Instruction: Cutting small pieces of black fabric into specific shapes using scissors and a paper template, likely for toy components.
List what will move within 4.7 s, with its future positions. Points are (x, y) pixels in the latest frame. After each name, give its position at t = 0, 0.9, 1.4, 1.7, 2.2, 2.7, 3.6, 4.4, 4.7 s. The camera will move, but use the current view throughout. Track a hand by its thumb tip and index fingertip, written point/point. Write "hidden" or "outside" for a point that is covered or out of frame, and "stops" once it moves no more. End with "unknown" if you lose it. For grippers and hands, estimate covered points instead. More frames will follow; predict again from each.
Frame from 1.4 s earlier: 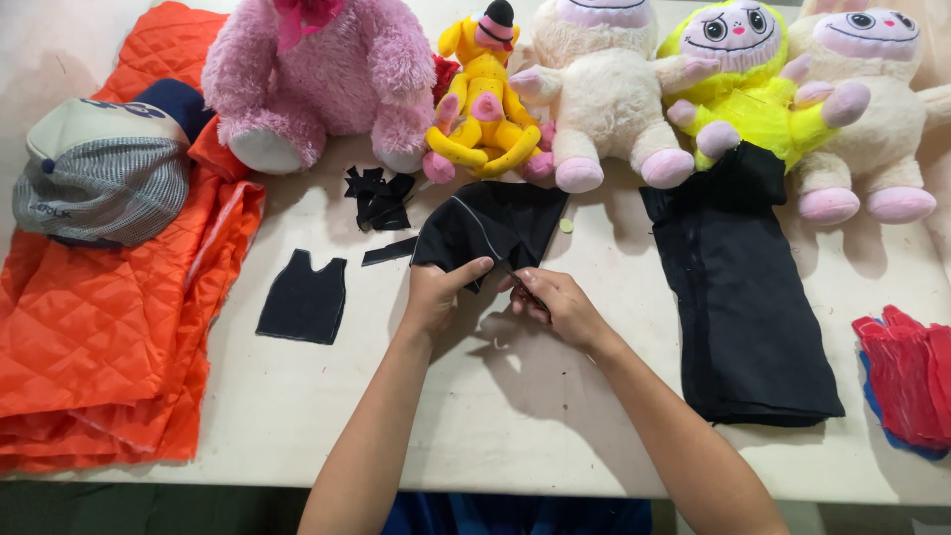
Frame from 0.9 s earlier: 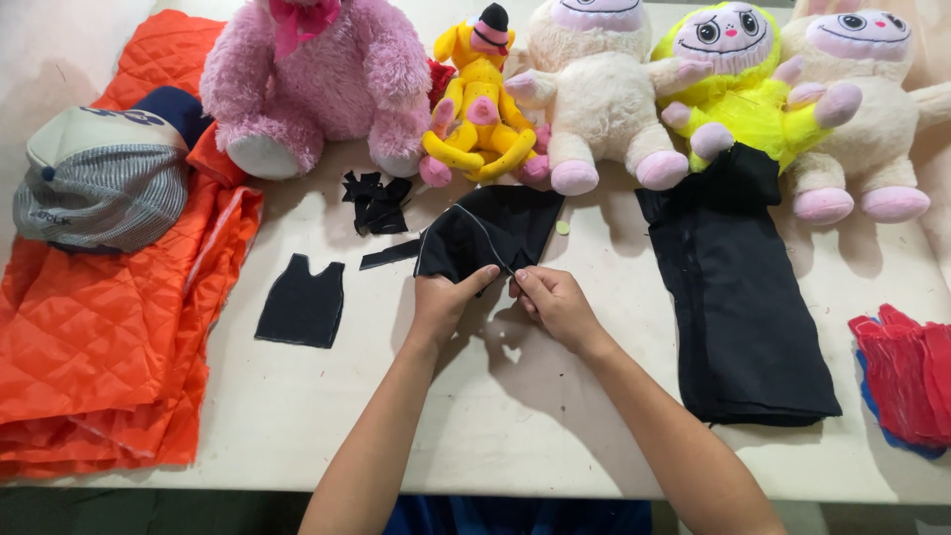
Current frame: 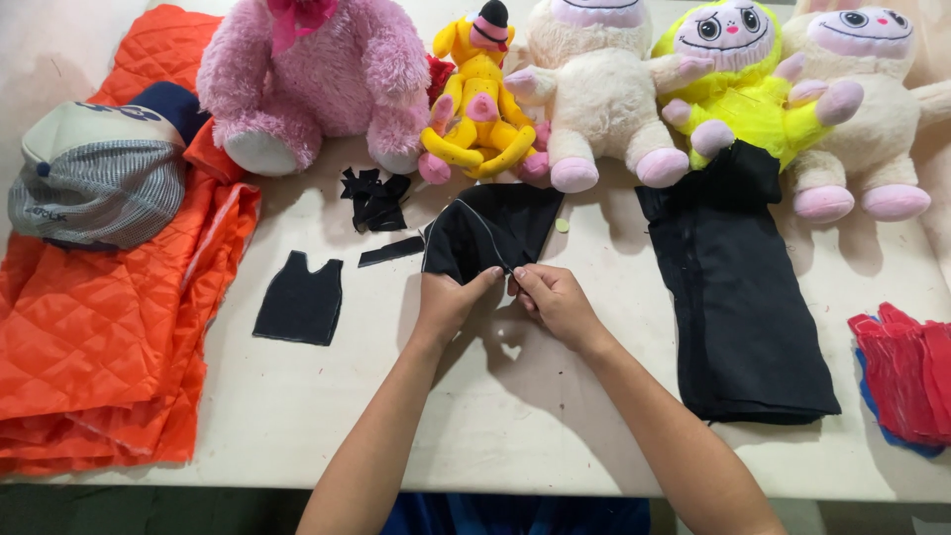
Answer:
left hand: (502, 263)/(470, 230) (501, 262)/(473, 230) (502, 263)/(466, 227) (504, 266)/(464, 220) (505, 267)/(460, 216) (507, 268)/(468, 221) (512, 269)/(479, 230) (522, 273)/(485, 234) (527, 272)/(492, 237)

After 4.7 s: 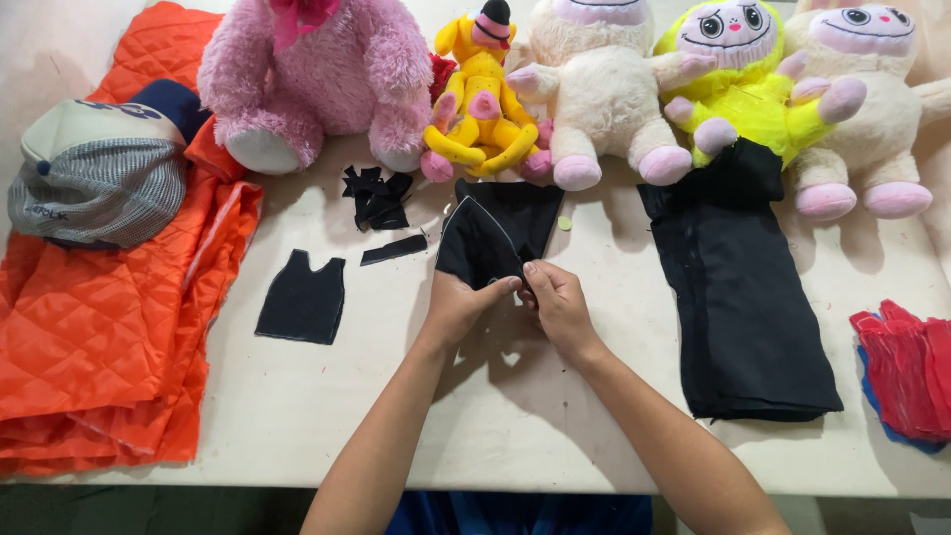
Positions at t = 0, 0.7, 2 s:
left hand: (531, 271)/(496, 235) (531, 280)/(495, 234) (538, 290)/(506, 245)
right hand: (530, 263)/(519, 294) (531, 261)/(526, 298) (543, 256)/(539, 290)

